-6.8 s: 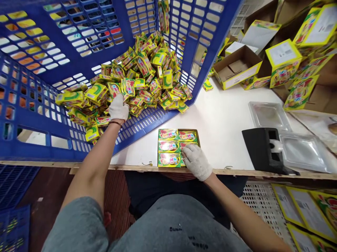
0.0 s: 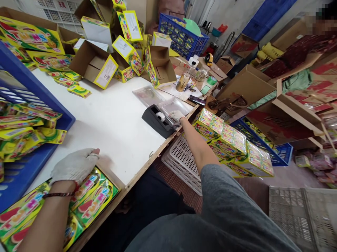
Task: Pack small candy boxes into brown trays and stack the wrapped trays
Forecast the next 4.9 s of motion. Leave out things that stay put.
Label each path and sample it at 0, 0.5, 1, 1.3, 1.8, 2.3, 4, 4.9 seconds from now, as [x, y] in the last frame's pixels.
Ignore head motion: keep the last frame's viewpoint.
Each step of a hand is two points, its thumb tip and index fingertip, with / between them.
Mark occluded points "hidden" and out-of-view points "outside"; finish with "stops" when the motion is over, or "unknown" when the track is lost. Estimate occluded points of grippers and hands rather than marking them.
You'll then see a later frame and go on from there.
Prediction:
filled tray of candy boxes: [66, 209] [66, 209] [66, 209] [66, 209] [69, 216] [72, 215] [57, 220] [66, 217]
clear plastic lid: hidden [173, 94] [64, 200] [70, 210] [72, 208] [75, 208] [59, 213] [71, 207]

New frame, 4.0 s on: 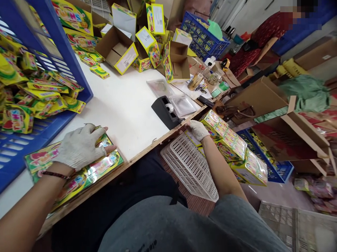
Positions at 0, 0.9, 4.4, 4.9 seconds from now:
filled tray of candy boxes: [74, 168] [78, 169] [104, 142] [105, 145]
clear plastic lid: [74, 165] [83, 164] [104, 138] [106, 140]
left hand: [113, 143]/[105, 129] [117, 150]/[107, 131] [99, 176]/[112, 164] [103, 173]/[105, 175]
right hand: [183, 123]/[188, 126] [159, 140]/[166, 141] [181, 117]/[184, 119] [183, 127]/[184, 132]

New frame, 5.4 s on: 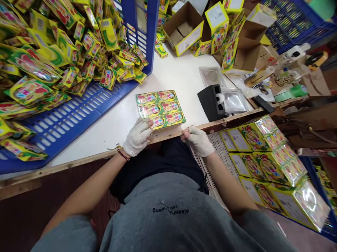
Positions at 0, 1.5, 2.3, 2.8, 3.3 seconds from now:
filled tray of candy boxes: [160, 111] [162, 107] [162, 105] [167, 92] [167, 91]
clear plastic lid: [160, 109] [163, 105] [162, 103] [168, 90] [168, 89]
left hand: [149, 133]/[153, 134] [145, 106]/[146, 105] [152, 129]/[161, 126] [164, 114]/[170, 114] [166, 113]/[170, 115]
right hand: [184, 132]/[185, 136] [177, 103]/[179, 103] [206, 117]/[205, 109] unknown

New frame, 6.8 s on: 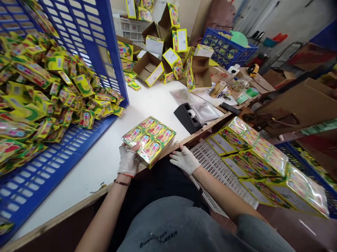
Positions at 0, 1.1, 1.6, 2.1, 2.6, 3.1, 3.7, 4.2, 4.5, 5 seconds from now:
filled tray of candy boxes: [149, 140] [216, 153] [209, 158] [203, 162] stops
brown cardboard tray with yellow sides: [148, 69] [148, 69] [148, 69] [148, 69] [151, 71] [157, 121] [139, 153] [143, 155] [135, 154] [135, 153]
clear plastic lid: [149, 137] [217, 151] [210, 153] [203, 156] stops
small yellow candy box: hidden hidden hidden hidden hidden hidden [88, 128] [87, 127] [105, 133] [130, 169]
left hand: [141, 144]/[129, 143] [145, 150]/[142, 146] [145, 151]/[141, 146] [163, 151]/[160, 138] [165, 156]/[163, 143] [127, 126]/[129, 122] [120, 128]/[121, 130] [95, 134]/[88, 128] [114, 142]/[107, 132] [114, 155]/[113, 144]
right hand: [179, 141]/[176, 147] [221, 158]/[216, 156] unknown

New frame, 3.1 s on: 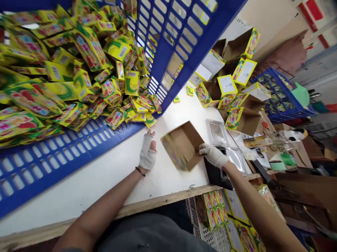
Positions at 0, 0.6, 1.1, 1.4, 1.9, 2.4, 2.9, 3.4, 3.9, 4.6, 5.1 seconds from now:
brown cardboard tray with yellow sides: [183, 146] [156, 184] [156, 181] [154, 189] [155, 188] [157, 194] stops
small yellow candy box: hidden [116, 125] [116, 126] [138, 157] [142, 206] [138, 207] [140, 230] stops
small yellow candy box: hidden hidden hidden hidden hidden hidden [104, 134] [154, 172] [144, 178] [145, 181] [145, 181]
small yellow candy box: hidden hidden hidden hidden hidden hidden [100, 138] [114, 190] [128, 178] [153, 161] [142, 161]
left hand: [155, 141]/[157, 134] [149, 143]/[146, 142] [118, 134]/[115, 122] [137, 161]/[135, 144] [133, 182]/[133, 158] [67, 114]/[23, 93] [109, 145]/[95, 119] [119, 181]/[123, 159] [130, 173]/[126, 159] [152, 169]/[150, 149] [163, 208]/[147, 199]
right hand: [199, 150]/[199, 152] [177, 152]/[168, 149] [161, 158]/[160, 156] [165, 160]/[161, 146] [146, 190]/[144, 188] [145, 191]/[138, 188] [141, 181]/[140, 167] [147, 169]/[143, 160] [146, 171]/[144, 172] [155, 165]/[157, 150] [149, 160]/[143, 157]

